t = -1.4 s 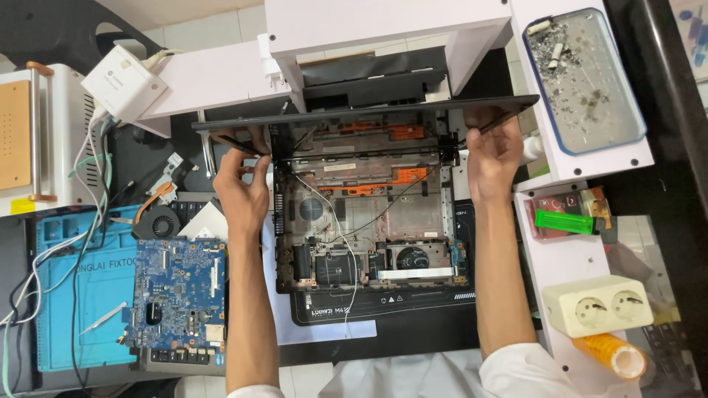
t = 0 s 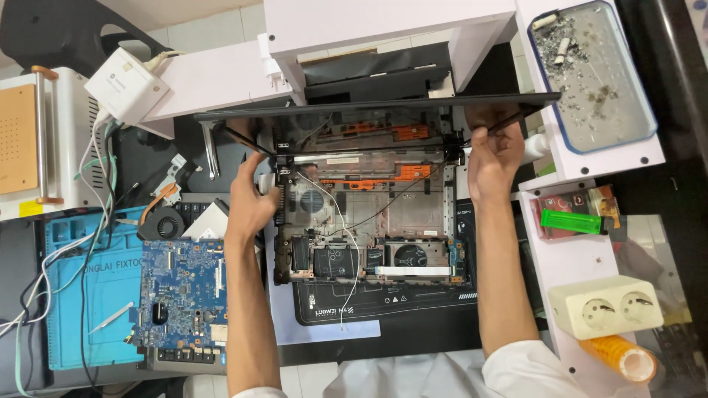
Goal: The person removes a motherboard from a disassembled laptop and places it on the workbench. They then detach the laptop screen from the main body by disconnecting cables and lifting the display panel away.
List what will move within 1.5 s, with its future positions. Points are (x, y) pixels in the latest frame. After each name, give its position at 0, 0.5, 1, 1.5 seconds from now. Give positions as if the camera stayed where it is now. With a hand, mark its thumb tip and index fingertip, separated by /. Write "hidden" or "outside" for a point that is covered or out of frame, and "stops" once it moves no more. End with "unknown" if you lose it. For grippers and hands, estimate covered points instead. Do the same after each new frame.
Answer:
left hand: (276, 187)/(264, 154) (288, 180)/(283, 168) (296, 187)/(293, 175) (270, 167)/(268, 166)

